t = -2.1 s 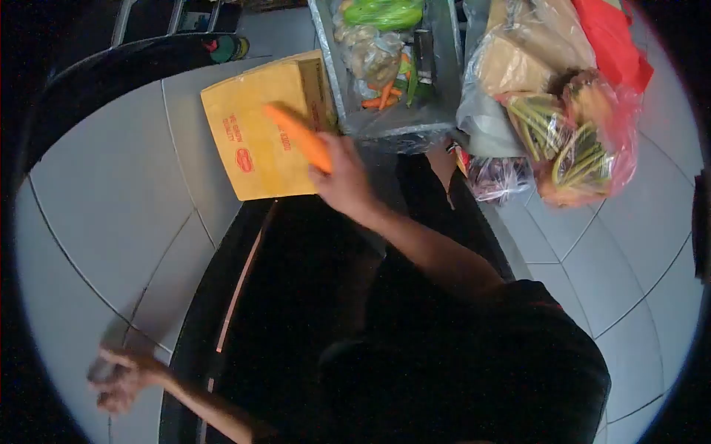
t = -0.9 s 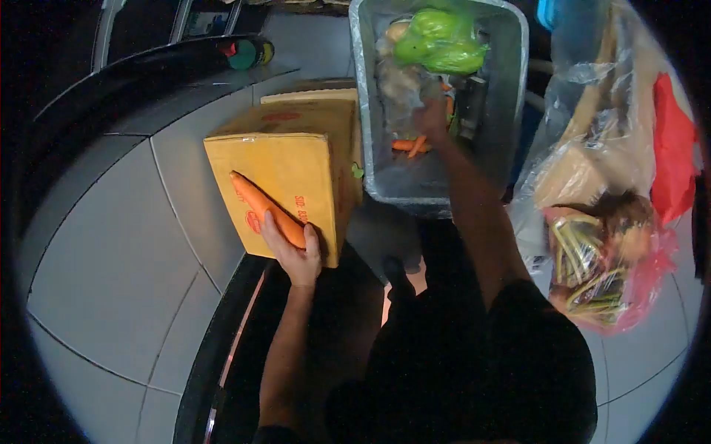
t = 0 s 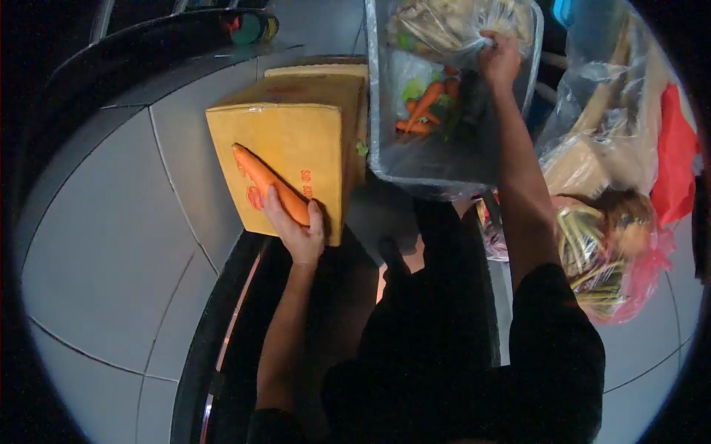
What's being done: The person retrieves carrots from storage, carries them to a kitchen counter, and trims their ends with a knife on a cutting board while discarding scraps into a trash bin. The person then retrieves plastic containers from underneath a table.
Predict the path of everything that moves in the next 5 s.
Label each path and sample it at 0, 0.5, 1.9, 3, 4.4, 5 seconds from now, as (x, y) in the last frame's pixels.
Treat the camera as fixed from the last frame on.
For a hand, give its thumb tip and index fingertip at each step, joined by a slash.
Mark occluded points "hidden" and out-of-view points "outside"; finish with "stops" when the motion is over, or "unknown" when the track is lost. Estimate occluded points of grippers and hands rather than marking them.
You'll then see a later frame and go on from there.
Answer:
long tapered carrot: (273, 185) (272, 186) (271, 187) (250, 192) (244, 180) (243, 183)
medium tapered carrot: hidden hidden hidden (246, 211) (246, 193) (244, 196)
bunch of three carrots: (422, 111) (422, 111) (422, 111) (422, 111) (407, 109) (408, 115)
left hand: (311, 203)/(271, 187) (311, 204)/(270, 189) (311, 204)/(271, 191) (298, 182)/(260, 193) (300, 187)/(275, 193) (293, 190)/(276, 193)
right hand: (484, 49)/(486, 33) (445, 98)/(450, 99) (430, 110)/(428, 119) (340, 228)/(327, 228) (403, 120)/(412, 114) (409, 132)/(406, 131)

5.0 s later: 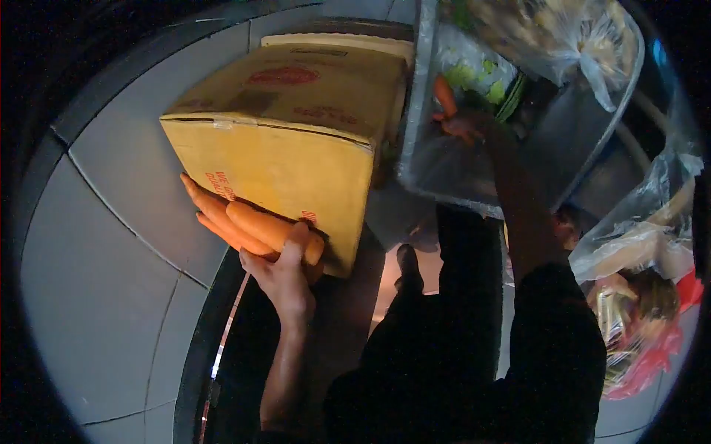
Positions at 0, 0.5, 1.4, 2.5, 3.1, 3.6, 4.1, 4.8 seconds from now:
long tapered carrot: (222, 213) (221, 219) (226, 240) outside outside outside outside outside
medium tapered carrot: (224, 233) (222, 239) (225, 254) outside outside outside outside outside
short stubby carrot: (273, 231) (273, 230) (265, 247) outside outside outside outside outside
bunch of three carrots: (448, 109) (448, 122) (416, 277) outside outside outside outside (234, 439)
left hand: (290, 228)/(268, 222) (290, 228)/(263, 220) (270, 253)/(268, 229) outside outside unknown
right hand: (446, 129)/(441, 125) (438, 130)/(437, 129) (391, 346)/(391, 310) outside outside unknown

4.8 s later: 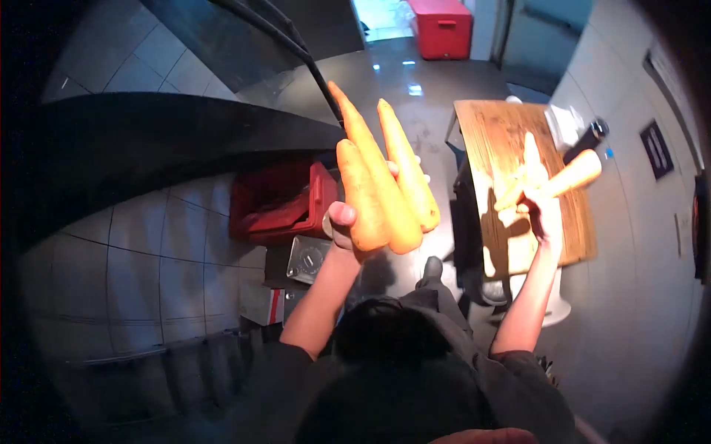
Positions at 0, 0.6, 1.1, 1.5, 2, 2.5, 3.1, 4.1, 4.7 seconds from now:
long tapered carrot: (375, 172) (353, 21) outside outside outside outside outside outside outside
medium tapered carrot: (408, 166) (365, 21) outside outside outside outside outside outside outside
short stubby carrot: (361, 196) (358, 39) (367, 1) outside outside outside outside outside outside
bunch of three carrots: (540, 180) (480, 69) (472, 41) outside outside outside outside outside outside
left hand: (346, 207)/(402, 161) (358, 42)/(374, 40) outside outside outside outside outside outside outside
right hand: (527, 186)/(524, 182) (474, 72)/(472, 71) (461, 40)/(464, 43) outside outside outside outside outside outside

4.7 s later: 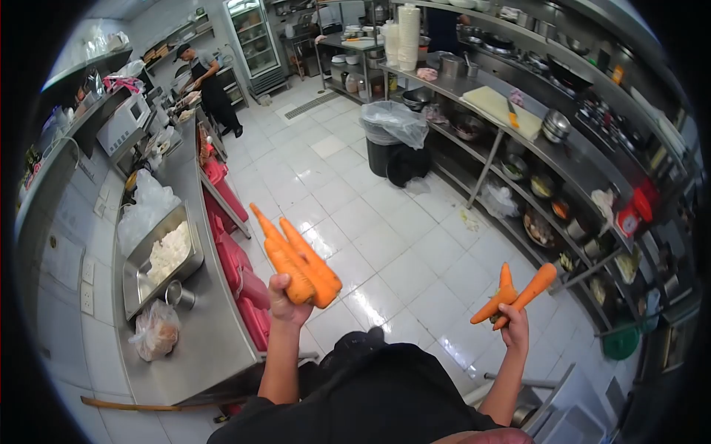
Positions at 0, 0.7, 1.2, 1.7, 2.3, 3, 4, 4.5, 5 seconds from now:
long tapered carrot: (291, 253) (399, 105) (418, 72) (453, 72) (453, 83) stops
medium tapered carrot: (311, 255) (411, 110) (434, 84) (446, 71) (448, 79) (445, 80) (445, 80) (445, 79) (440, 74)
short stubby carrot: (289, 271) (400, 112) (422, 82) (452, 79) (454, 88) stops
bunch of three carrots: (511, 296) (516, 183) (471, 90) (466, 84) (466, 90) stops
yellow-handled knife: (511, 111) (511, 111) (511, 111) (511, 111) (511, 111) (514, 119) (520, 126) (504, 126) (503, 127)
left hand: (284, 276)/(305, 252) (398, 113)/(406, 114) (422, 79)/(423, 82) (454, 81)/(450, 83) (455, 88)/(451, 82) (497, 103)/(498, 99) (446, 79)/(448, 77) (433, 81)/(444, 83) (440, 78)/(445, 70)
right hand: (502, 305)/(500, 297) (509, 185)/(508, 184) (467, 92)/(465, 93) (459, 83)/(460, 86) (470, 87)/(471, 91) (515, 127)/(521, 126) (512, 129)/(515, 132) (496, 124)/(502, 128) (497, 125)/(499, 129)

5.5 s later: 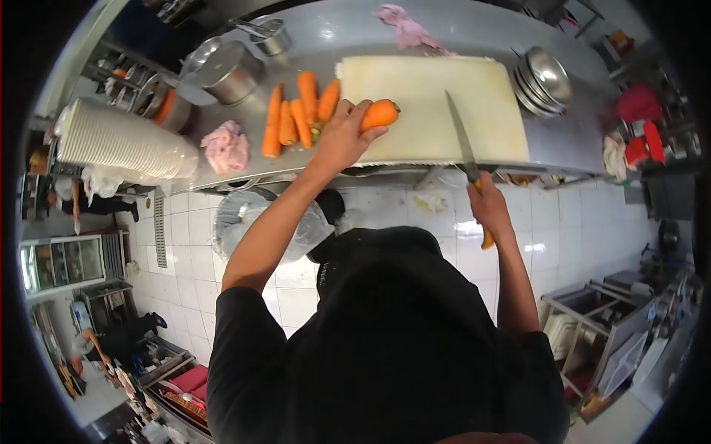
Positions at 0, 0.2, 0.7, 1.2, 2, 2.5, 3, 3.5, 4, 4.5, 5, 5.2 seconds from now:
long tapered carrot: (272, 122) (272, 122) (272, 122) (272, 122) (272, 122) (272, 122) (272, 122) (272, 122) (272, 122) (273, 132) (286, 95) (362, 131)
medium tapered carrot: (361, 122) (387, 140) (386, 140) (385, 139) (264, 118) (248, 125) (247, 140) stops
yellow-handled knife: (470, 166) (468, 163) (450, 164) (438, 146) (434, 137) (492, 184) (496, 156) (493, 147) stops
left hand: (381, 128)/(365, 104) (410, 140)/(398, 117) (410, 140)/(399, 118) (409, 140)/(399, 118) (291, 104)/(269, 97) (258, 111)/(242, 109) (435, 146)/(440, 135) (256, 225)/(251, 214) (265, 141)/(276, 125) (266, 154)/(276, 130) (308, 102)/(289, 78) (384, 129)/(374, 105)
right hand: (470, 185)/(477, 176) (472, 182)/(478, 174) (459, 184)/(465, 177) (443, 162)/(450, 158) (433, 155)/(437, 157) (486, 203)/(487, 211) (490, 175)/(495, 173) (487, 164)/(496, 157) stops

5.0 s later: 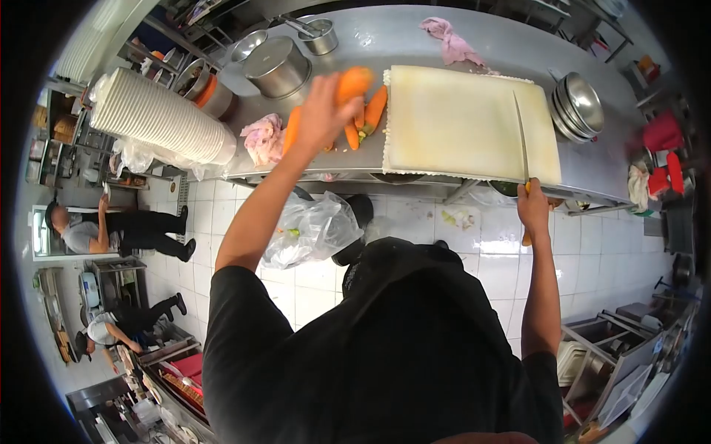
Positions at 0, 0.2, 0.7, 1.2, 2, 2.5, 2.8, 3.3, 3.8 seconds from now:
long tapered carrot: (339, 94) (409, 139) (424, 152) (424, 153) (315, 128) (294, 129) (301, 137) stops
yellow-handled knife: (526, 169) (526, 168) (486, 159) (481, 153) (468, 143) (496, 148) (531, 188) (519, 189) (501, 170)
carrot end piece: hidden hidden hidden hidden (469, 134) (469, 134) (469, 134) (446, 165) hidden
left hand: (361, 103)/(344, 78) (431, 139)/(423, 114) (444, 151)/(441, 131) (444, 152)/(440, 132) (332, 123)/(314, 116) (309, 118)/(289, 109) (373, 111)/(360, 94) (443, 177)/(447, 169) (289, 217)/(287, 204)
right hand: (520, 185)/(527, 184) (521, 184)/(528, 181) (491, 178)/(496, 172) (487, 168)/(492, 168) (472, 158)/(474, 153) (496, 166)/(499, 172) (525, 203)/(524, 211) (518, 198)/(517, 204) (503, 181)/(502, 186)

